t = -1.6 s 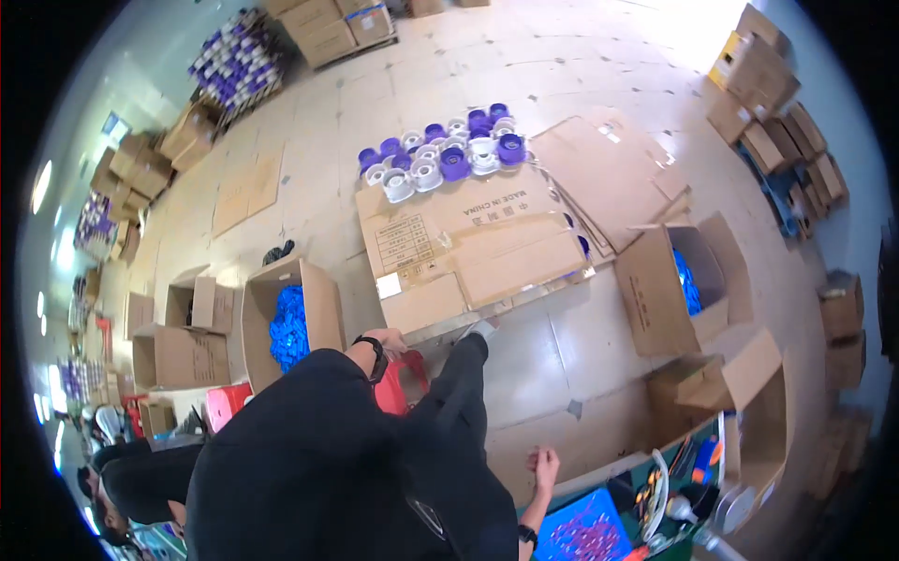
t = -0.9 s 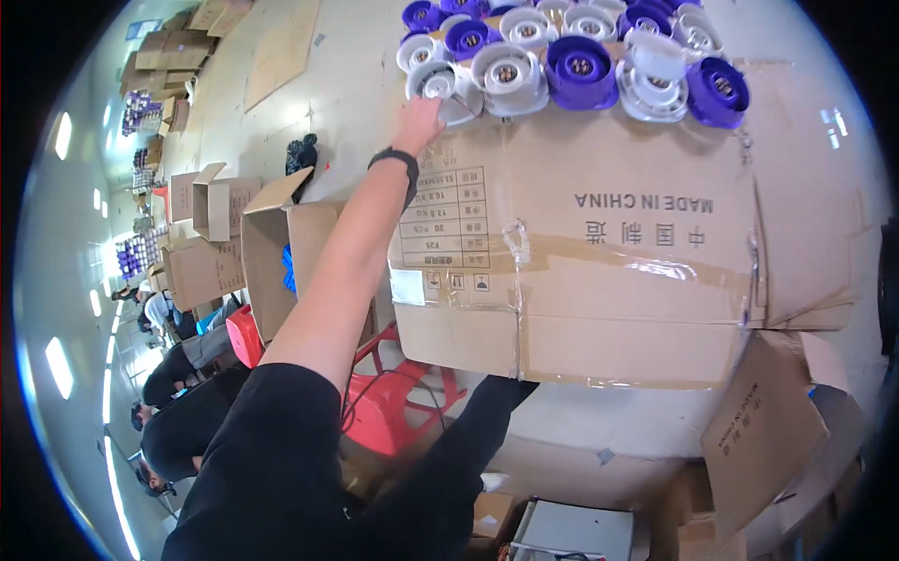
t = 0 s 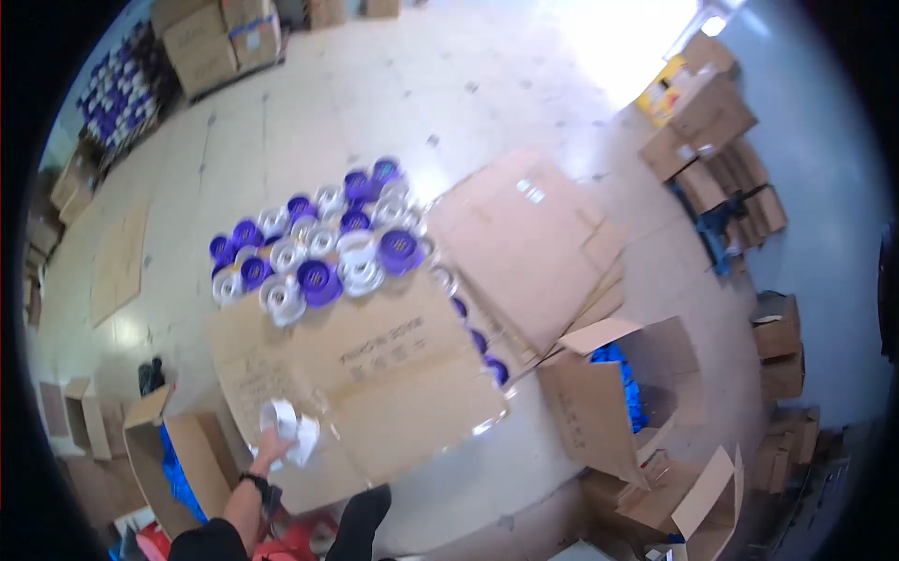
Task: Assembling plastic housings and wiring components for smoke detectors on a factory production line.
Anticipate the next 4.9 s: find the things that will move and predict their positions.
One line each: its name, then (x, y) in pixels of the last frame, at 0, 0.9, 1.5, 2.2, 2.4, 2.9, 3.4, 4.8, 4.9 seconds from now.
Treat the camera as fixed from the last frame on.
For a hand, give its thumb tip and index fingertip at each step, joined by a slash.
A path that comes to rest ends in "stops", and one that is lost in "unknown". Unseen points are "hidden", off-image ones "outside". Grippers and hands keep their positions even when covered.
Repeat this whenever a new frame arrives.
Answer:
white plastic housing base: (301, 440) hidden outside outside outside stops
left hand: (299, 443)/(289, 435) outside outside unknown

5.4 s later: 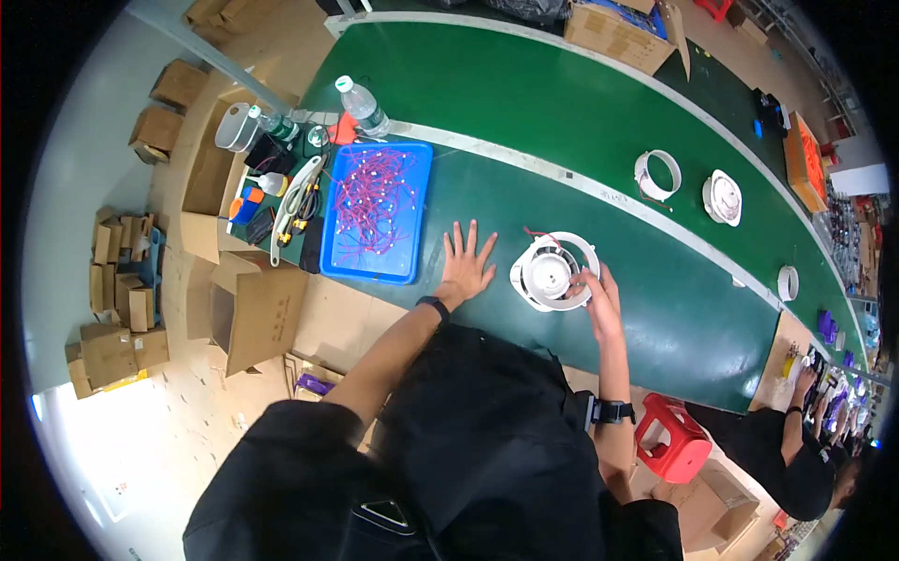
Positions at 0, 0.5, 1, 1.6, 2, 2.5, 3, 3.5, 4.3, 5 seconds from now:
white plastic ring with wire: (560, 271) (560, 273) (539, 268) (508, 103) (609, 139) stops
white plastic housing base: (545, 276) (545, 276) (545, 276) (540, 278) (542, 276) (566, 214) (680, 170) stops
left hand: (492, 267)/(493, 234) (501, 248)/(501, 232) (511, 254)/(514, 243) (474, 133)/(465, 132) (481, 243)/(486, 244) (465, 249)/(472, 253) (464, 251)/(472, 254) (418, 315)/(422, 312) (406, 440)/(410, 435) (382, 510)/(380, 514)
right hand: (587, 271)/(585, 259) (575, 279)/(587, 252) (580, 278)/(577, 260) (572, 285)/(573, 276) (565, 288)/(567, 273) (581, 236)/(589, 226) (571, 246)/(565, 257) (591, 244)/(594, 256) (392, 328)/(402, 327) (402, 337)/(408, 335)

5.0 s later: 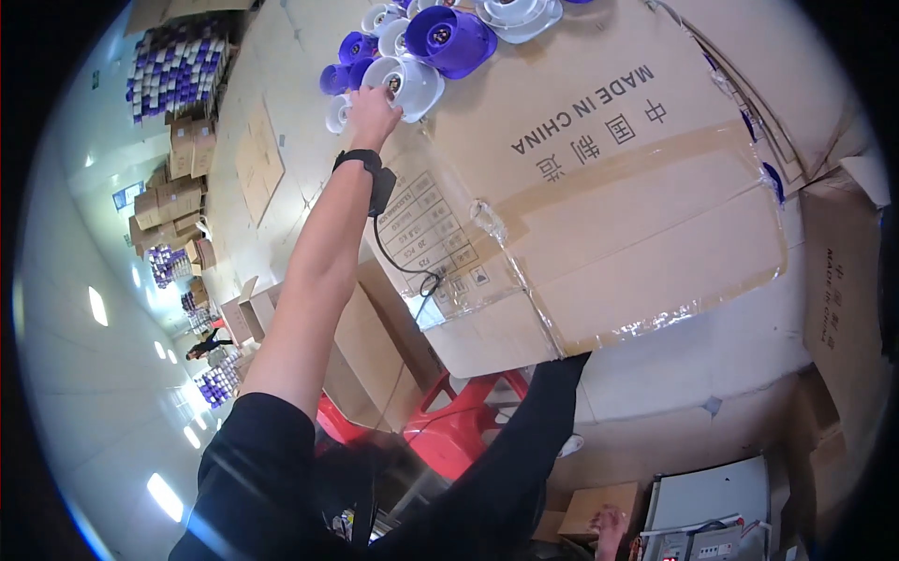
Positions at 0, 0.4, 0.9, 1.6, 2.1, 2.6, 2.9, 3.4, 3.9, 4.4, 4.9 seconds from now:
white plastic ring with wire: (393, 83) (403, 84) (459, 169) outside outside outside outside outside outside outside outside
white plastic housing base: (413, 91) (421, 93) (490, 196) outside outside outside outside outside outside outside outside
left hand: (398, 108)/(389, 95) (413, 111)/(395, 83) (451, 196)/(445, 160) outside outside outside outside outside outside outside outside
right hand: (604, 514)/(602, 509) (608, 521)/(608, 514) (617, 543)/(614, 539) outside (459, 554)/(466, 553) (461, 550)/(468, 547) outside outside outside outside outside

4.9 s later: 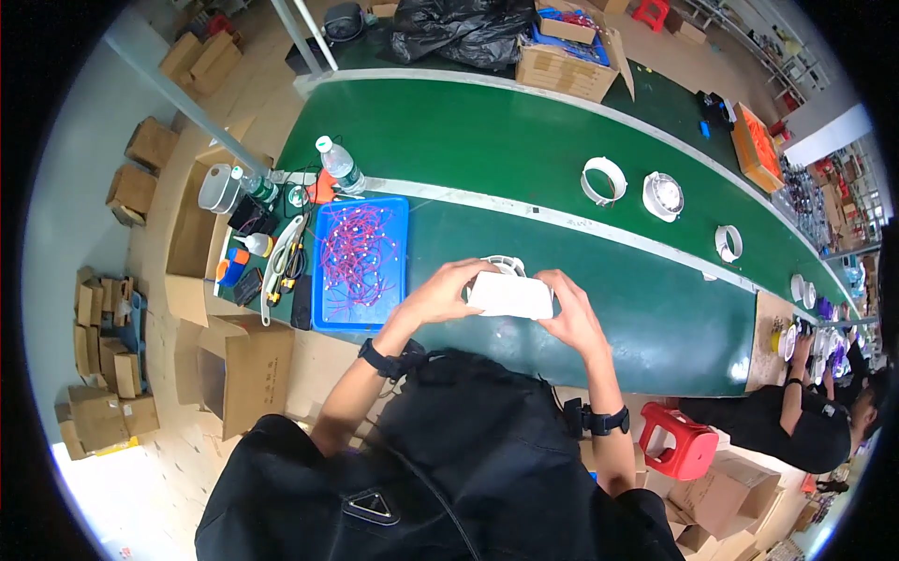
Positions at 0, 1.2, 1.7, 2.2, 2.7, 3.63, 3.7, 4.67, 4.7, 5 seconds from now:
white plastic ring with wire: (510, 295) (535, 263) (461, 149) (448, 148) (458, 151) (458, 151) (458, 151) hidden hidden hidden
white plastic housing base: (503, 265) (503, 265) (503, 265) (488, 259) (514, 191) (536, 171) (536, 171) hidden hidden hidden
left hand: (485, 303)/(501, 271) (501, 292)/(500, 253) (454, 179)/(445, 154) (434, 182)/(438, 158) (436, 247)/(439, 228) (444, 273)/(445, 264) (451, 283)/(451, 272) (473, 492)/(476, 489) (476, 491)/(478, 488) (451, 513)/(454, 510)
right hand: (535, 312)/(538, 277) (543, 290)/(541, 271) (525, 303)/(521, 299) (504, 300)/(505, 283) (531, 220)/(538, 218) (581, 319)/(575, 327) (585, 322)/(578, 333) (428, 350)/(436, 351) (429, 351)/(437, 352) (425, 366)/(434, 365)

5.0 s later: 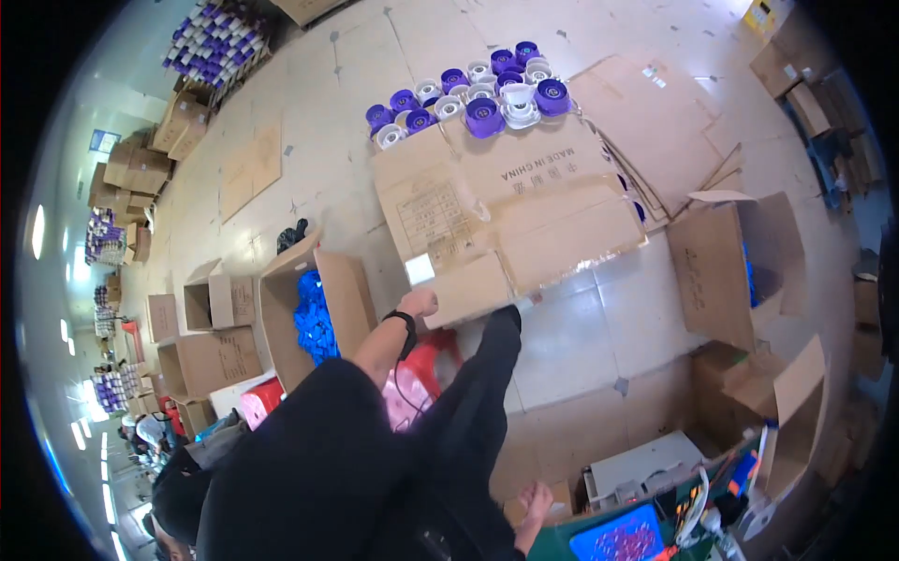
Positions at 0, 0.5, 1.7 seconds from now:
purple plastic housing: (483, 116) (512, 113) (542, 188)
left hand: (433, 307)/(434, 306) (495, 124)/(483, 130) (505, 203)/(505, 203)
right hand: (542, 482)/(535, 482) (522, 497)/(522, 494) (555, 474)/(547, 471)

